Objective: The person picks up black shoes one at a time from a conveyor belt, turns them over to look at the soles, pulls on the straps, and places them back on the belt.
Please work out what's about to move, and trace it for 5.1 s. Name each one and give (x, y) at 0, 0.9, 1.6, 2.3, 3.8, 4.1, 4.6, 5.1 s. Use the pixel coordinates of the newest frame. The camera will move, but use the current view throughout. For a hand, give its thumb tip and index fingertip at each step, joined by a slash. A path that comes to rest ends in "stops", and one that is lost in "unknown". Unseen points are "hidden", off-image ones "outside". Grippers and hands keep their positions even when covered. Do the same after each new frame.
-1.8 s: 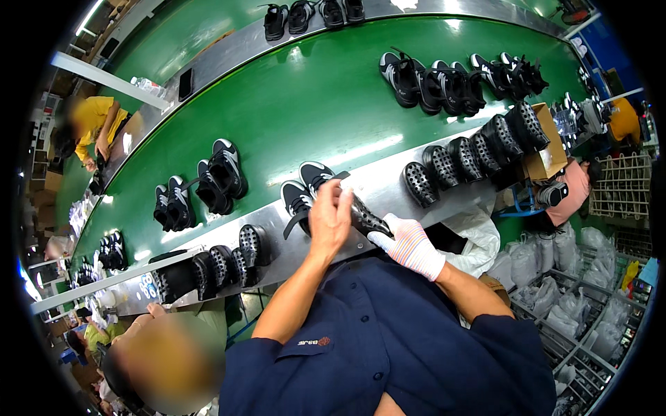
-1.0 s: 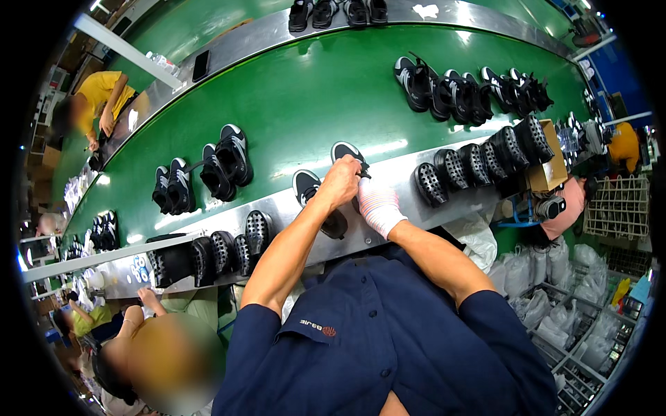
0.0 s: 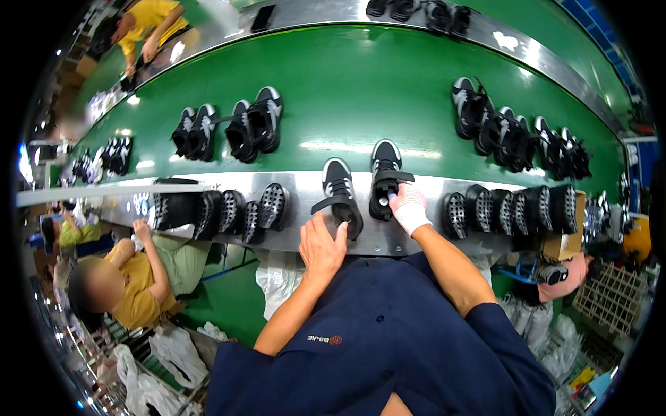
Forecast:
black and grey strap sneaker: (340, 197) (340, 197) (340, 197) (365, 184) (362, 185) (362, 185) (348, 191) (346, 208)
black and grey strap sneaker: (386, 179) (394, 196) stops
black perforated plastic shoe insert: (251, 222) (236, 226) (358, 247) (375, 227) hidden hidden hidden hidden
left hand: (348, 224)/(332, 212) (250, 247)/(233, 244) (357, 207)/(359, 209) (363, 204)/(362, 197) (360, 209)/(366, 197) (367, 214)/(367, 211) (354, 222)/(353, 218) (348, 231)/(331, 213)
right hand: (390, 196)/(396, 190) (342, 234)/(353, 222) (358, 266)/(380, 250) (388, 243)/(396, 245) (366, 214)/(374, 213) (365, 213)/(371, 212) (367, 218)/(374, 216) (354, 238)/(357, 226)

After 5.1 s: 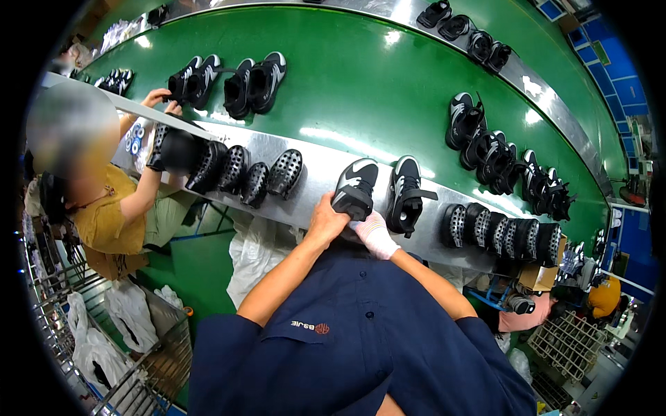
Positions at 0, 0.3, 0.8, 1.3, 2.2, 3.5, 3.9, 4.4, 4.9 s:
black and grey strap sneaker: (355, 190) (356, 215) (360, 228) (363, 239) (344, 180) (353, 183) stops
left hand: (348, 215)/(333, 193) (327, 223)/(342, 195) (335, 221)/(368, 196) (342, 225)/(375, 198) (339, 202)/(329, 187) (388, 214)/(375, 213) (384, 204)/(381, 212) (379, 205)/(379, 211) (378, 205)/(379, 211)
right hand: (351, 223)/(355, 212) (378, 239)/(377, 215) (376, 237)/(378, 234) (365, 236)/(370, 235) (352, 203)/(360, 204) (379, 216)/(377, 214) (410, 197)/(405, 203) (396, 206)/(395, 211) (390, 213)/(389, 220)

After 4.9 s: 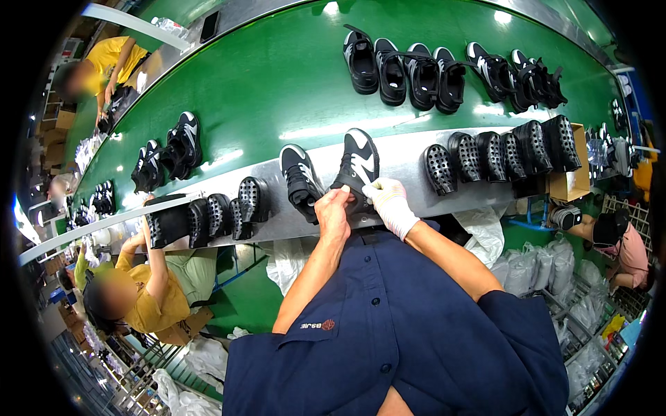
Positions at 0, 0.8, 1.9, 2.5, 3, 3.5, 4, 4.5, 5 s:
black and grey strap sneaker: (302, 182) (302, 182) (288, 150) (214, 135) stops
black and grey strap sneaker: (356, 170) (370, 163) (318, 142) (235, 123) stops
black and grey strap sneaker: (360, 61) (360, 61) (360, 61) (360, 61) (318, 138) (318, 175) stops
black and grey strap sneaker: (390, 72) (390, 72) (390, 72) (390, 72) (362, 115) (366, 149) (366, 149) (366, 149) (350, 156)
black perforated plastic shoe insert: (439, 170) (439, 170) (439, 170) (439, 170) (439, 170) (443, 170) (413, 198) (379, 188) (381, 182)
left hand: (346, 186)/(350, 191) (376, 187)/(375, 184) (322, 179)/(316, 168) (319, 115)/(316, 94) (339, 178)/(344, 166) (368, 207)/(368, 198) (418, 176)/(413, 158) (368, 153)/(360, 155) (356, 167)/(353, 151)
right hand: (363, 187)/(367, 195) (382, 192)/(391, 186) (410, 127)/(420, 105) (434, 75)/(445, 65) (370, 171)/(374, 164) (441, 196)/(461, 184) (424, 220)/(437, 206) (385, 212)/(398, 207) (394, 199)/(406, 193)

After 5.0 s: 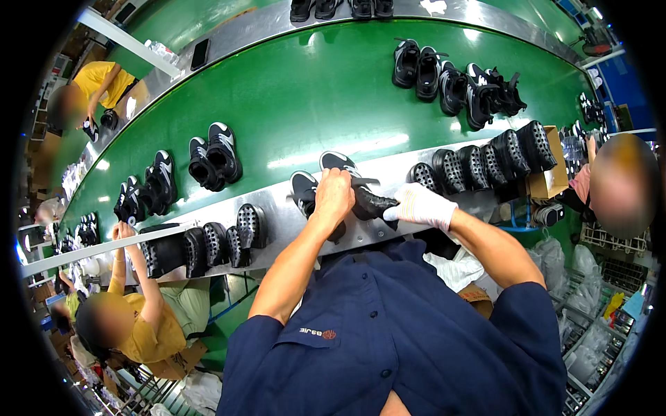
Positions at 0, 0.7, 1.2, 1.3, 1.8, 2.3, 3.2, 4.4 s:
black and grey strap sneaker: (346, 179) (351, 190) (364, 178) (362, 178) (361, 182) (357, 187) (354, 182) (354, 182)
black perforated plastic shoe insert: (237, 248) (237, 248) (237, 248) (237, 248) (237, 248) (237, 248) (222, 253) (345, 220)
left hand: (346, 192)/(343, 177) (355, 189)/(356, 186) (370, 196)/(351, 161) (369, 198)/(348, 162) (351, 221)/(342, 212) (321, 238)/(305, 232) (238, 271)/(226, 271) (337, 199)/(335, 195)
right hand: (387, 217)/(397, 210) (383, 209)/(391, 209) (381, 200)/(389, 184) (379, 196)/(386, 185) (373, 196)/(379, 191) (373, 198)/(378, 192) (308, 233)/(311, 218) (349, 216)/(360, 210)

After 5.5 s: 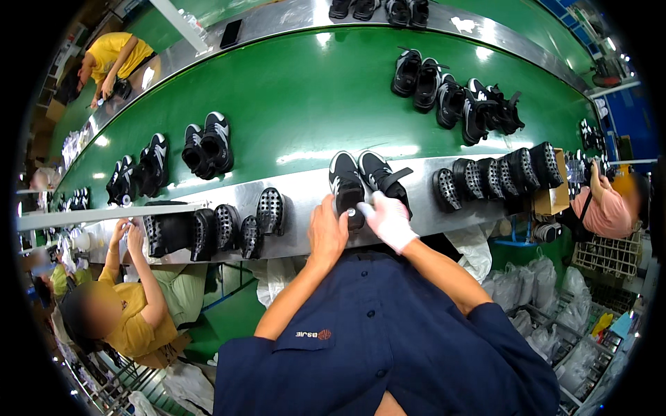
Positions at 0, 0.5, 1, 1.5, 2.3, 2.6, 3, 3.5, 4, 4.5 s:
black and grey strap sneaker: (348, 189) (335, 185) (235, 134) (224, 137) stops
black and grey strap sneaker: (383, 182) (367, 181) (273, 122) (252, 127) stops
black and grey strap sneaker: (407, 73) (407, 73) (407, 73) (407, 62) (361, 177) (364, 184) stops
black and grey strap sneaker: (428, 84) (428, 84) (428, 84) (433, 79) (405, 170) stops
black and grey strap sneaker: (450, 101) (450, 101) (450, 101) (473, 91) (453, 91) stops
black and grey strap sneaker: (475, 115) (475, 115) (475, 115) (490, 100) (474, 107) stops
black perforated plastic shoe insert: (446, 189) (446, 189) (446, 189) (446, 189) (448, 193) (455, 196) (461, 190) (454, 203) (448, 225) (450, 194)
black perforated plastic shoe insert: hidden hidden hidden hidden hidden hidden (456, 215) (456, 215) (445, 218) (437, 221)
left hand: (345, 220)/(334, 197) (371, 220)/(362, 208) (289, 149)/(285, 131) (411, 112)/(413, 95) (377, 229)/(381, 206) (431, 197)/(425, 168) (442, 188)/(431, 165) (458, 169)/(455, 166) (449, 193)/(446, 195) (414, 231)/(417, 226)
right hand: (367, 205)/(378, 204) (391, 191)/(396, 185) (456, 119)/(468, 128) (487, 100)/(494, 107) (448, 216)/(460, 208) (465, 217)/(470, 212) (473, 212)/(473, 206) (467, 215)/(463, 208) (449, 239)/(457, 237) (450, 217)/(464, 215)

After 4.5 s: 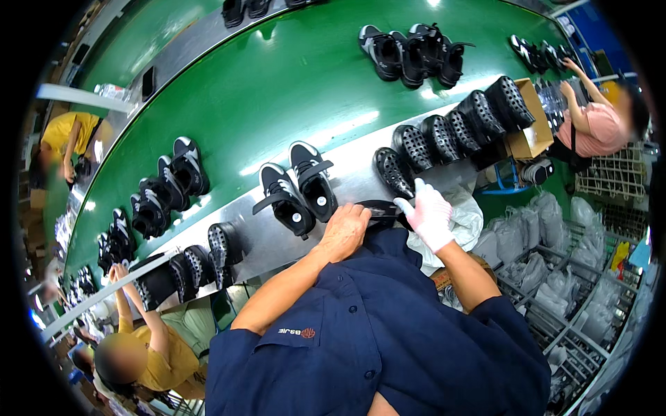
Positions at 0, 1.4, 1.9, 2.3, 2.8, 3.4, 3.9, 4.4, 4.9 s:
black and grey strap sneaker: (313, 180) (321, 169) (324, 171) (330, 169) (319, 188) stops
black perforated plastic shoe insert: (218, 268) (218, 268) (218, 268) (218, 268) (218, 268) (256, 250) (310, 248) (329, 240) hidden
left hand: (362, 225)/(365, 218) (318, 189)/(314, 185) (327, 187)/(310, 172) (308, 219)/(293, 207) (257, 265)/(245, 263) (275, 284)/(255, 282) (295, 224)/(298, 219) (316, 215)/(304, 207) (314, 195)/(311, 193)
right hand: (401, 198)/(418, 191) (337, 194)/(342, 188) (336, 187)/(348, 171) (342, 179)/(345, 172) (338, 207)/(351, 199) (258, 270)/(262, 257) (316, 253)/(326, 230) (341, 251)/(359, 240) (320, 214)/(327, 208)

